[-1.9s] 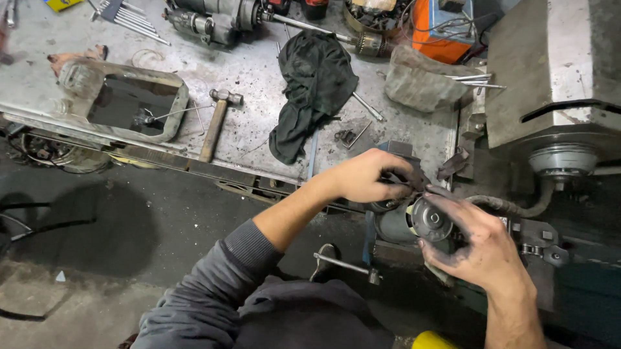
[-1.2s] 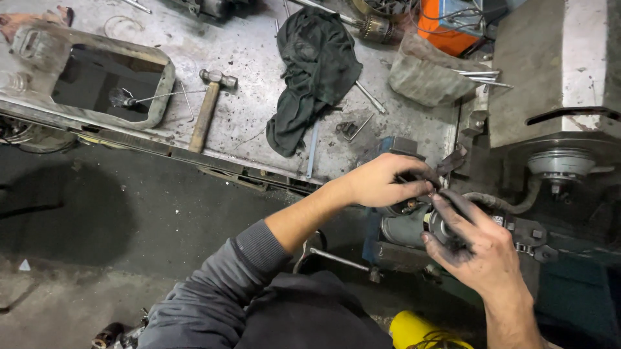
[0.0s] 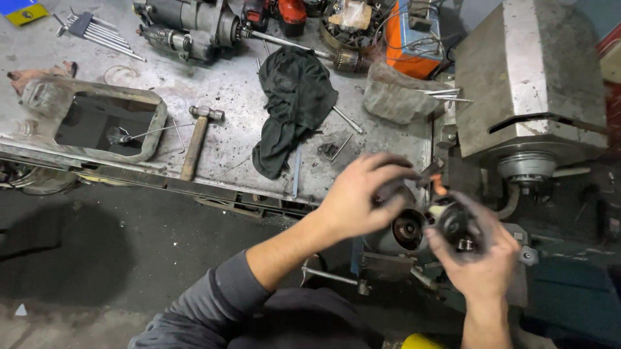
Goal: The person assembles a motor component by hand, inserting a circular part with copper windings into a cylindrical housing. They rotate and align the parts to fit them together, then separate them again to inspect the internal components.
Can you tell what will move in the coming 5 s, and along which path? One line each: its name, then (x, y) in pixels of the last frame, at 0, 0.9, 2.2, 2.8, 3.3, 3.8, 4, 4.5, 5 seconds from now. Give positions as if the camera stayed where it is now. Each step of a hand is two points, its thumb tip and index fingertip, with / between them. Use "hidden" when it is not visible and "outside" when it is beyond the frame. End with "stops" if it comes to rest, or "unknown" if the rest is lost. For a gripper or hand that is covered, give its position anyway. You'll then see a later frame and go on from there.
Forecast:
round motor end cap with brush holder and copper lead: (450, 219) (423, 232) (419, 237) (419, 238) (417, 240) (414, 239) (410, 240) (404, 229) (402, 230)
left hand: (400, 202)/(415, 175) (399, 202)/(408, 193) (395, 222)/(408, 217) (395, 222)/(406, 217) (391, 214)/(403, 214) (385, 214)/(396, 214) (375, 205)/(387, 203) (362, 221)/(370, 214) (355, 228)/(368, 219)
right hand: (432, 223)/(461, 193) (399, 243)/(427, 214) (400, 262)/(425, 211) (401, 257)/(428, 213) (396, 256)/(420, 212) (395, 250)/(417, 211) (394, 249)/(415, 213) (390, 245)/(413, 204) (386, 246)/(408, 202)

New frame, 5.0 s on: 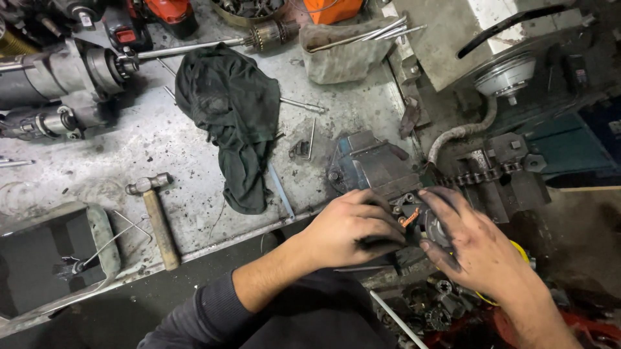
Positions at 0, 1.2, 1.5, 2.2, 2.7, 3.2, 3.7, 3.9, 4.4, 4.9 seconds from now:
round motor end cap with brush holder and copper lead: (436, 228) (438, 232) (432, 227) (436, 228) (431, 230) (430, 228) (422, 225) (422, 225) (423, 223) (428, 222)
left hand: (388, 250)/(398, 238) (405, 244)/(409, 222) (403, 241)/(403, 220) (403, 246)/(409, 196) (404, 248)/(411, 207) (393, 231)/(402, 210) (401, 240)/(400, 217) (403, 242)/(398, 218) (402, 243)/(398, 215) (415, 233)/(408, 207)
right hand: (423, 245)/(422, 186) (422, 240)/(417, 208) (421, 241)/(420, 200) (417, 242)/(420, 192) (415, 236)/(423, 195) (430, 220)/(422, 194) (428, 211)/(423, 193) stops

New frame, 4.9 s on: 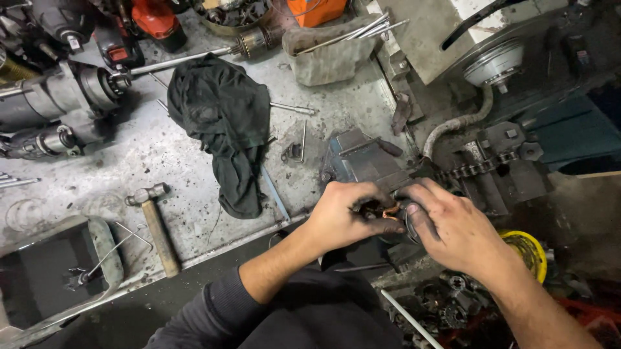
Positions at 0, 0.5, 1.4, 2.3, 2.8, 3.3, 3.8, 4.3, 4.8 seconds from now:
round motor end cap with brush holder and copper lead: (411, 222) (437, 234) (420, 231) (422, 233) (421, 237) (420, 233) (425, 236) (429, 238) (437, 225)
left hand: (398, 233)/(390, 207) (387, 236)/(380, 218) (368, 229)/(371, 235) (370, 237)/(367, 236) (369, 235)/(378, 243) (373, 235)/(380, 237) (387, 249)/(378, 253) (392, 251)/(383, 249) (337, 226)/(326, 217)
right hand: (411, 209)/(407, 193) (399, 221)/(392, 201) (422, 277)/(377, 216) (433, 270)/(390, 209) (433, 258)/(395, 225) (385, 223)/(369, 217) (427, 281)/(397, 209) (423, 263)/(401, 214) (471, 238)/(425, 192)

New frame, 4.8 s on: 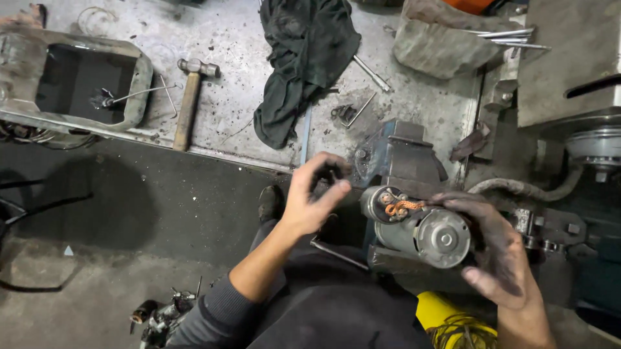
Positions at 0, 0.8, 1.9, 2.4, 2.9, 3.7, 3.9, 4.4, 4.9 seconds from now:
round motor end cap with brush holder and copper lead: (442, 238) (438, 252) (438, 250) (493, 244) (500, 244) (509, 243) (536, 256) (546, 282) (549, 269)
left hand: (348, 184)/(345, 171) (397, 248)/(418, 204) (399, 246)/(408, 214) (401, 243)/(410, 215) (402, 245)/(411, 216) (407, 246)/(414, 216) (404, 244)/(414, 216) (399, 243)/(420, 215) (416, 242)/(415, 205)
right hand: (468, 269)/(453, 202) (400, 256)/(446, 218) (412, 251)/(443, 212) (519, 267)/(464, 218) (535, 251)/(463, 218) (562, 253)/(514, 214) (597, 275)/(496, 229) (607, 318)/(516, 260) (597, 287)/(554, 250)

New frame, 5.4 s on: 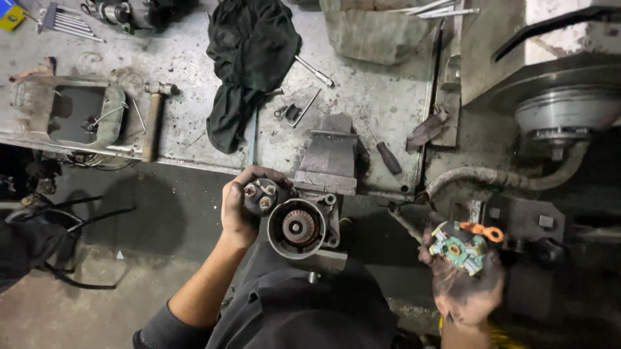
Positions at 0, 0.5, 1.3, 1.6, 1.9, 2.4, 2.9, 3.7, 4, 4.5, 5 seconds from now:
round motor end cap with brush holder and copper lead: (458, 247) (451, 231) (406, 189) (415, 203) (418, 211) (396, 215) (383, 255) (255, 299) (259, 299) (207, 313) (214, 297)
left hand: (234, 188)/(275, 179) (207, 185)/(268, 179) (207, 157)/(259, 160) (209, 163)/(259, 161) (230, 163)/(268, 161) (234, 146)/(273, 152) (215, 202)/(238, 163) (183, 301)/(192, 292) (188, 302)/(196, 295) (198, 279)/(217, 289) (197, 278)/(225, 273)
right hand: (498, 256)/(462, 228) (488, 224)/(452, 205) (425, 176)/(400, 174) (452, 189)/(415, 184) (459, 206)/(423, 192) (439, 199)/(395, 194) (428, 256)/(386, 236) (286, 295)/(246, 280) (287, 296)/(252, 278) (182, 342)/(213, 285) (200, 318)/(220, 278)

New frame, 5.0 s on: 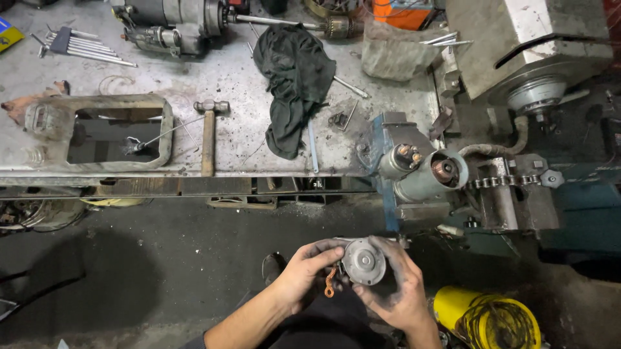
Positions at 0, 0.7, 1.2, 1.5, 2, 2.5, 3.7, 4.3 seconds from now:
round motor end cap with brush holder and copper lead: (364, 262) (408, 221) (398, 208) (297, 204) (281, 215) (281, 215) (323, 201) (277, 108)
left hand: (341, 249)/(355, 245) (394, 242)/(382, 214) (391, 231)/(371, 204) (294, 220)/(281, 201) (276, 225)/(265, 217) (277, 225)/(265, 219) (316, 212)/(307, 199) (288, 114)/(274, 104)
right hand: (355, 284)/(375, 237) (406, 248)/(434, 191) (427, 232)/(435, 170) (449, 190)/(444, 159) (441, 200)/(413, 168) (387, 224)/(397, 173) (399, 203)/(420, 169) (487, 214)/(498, 201)

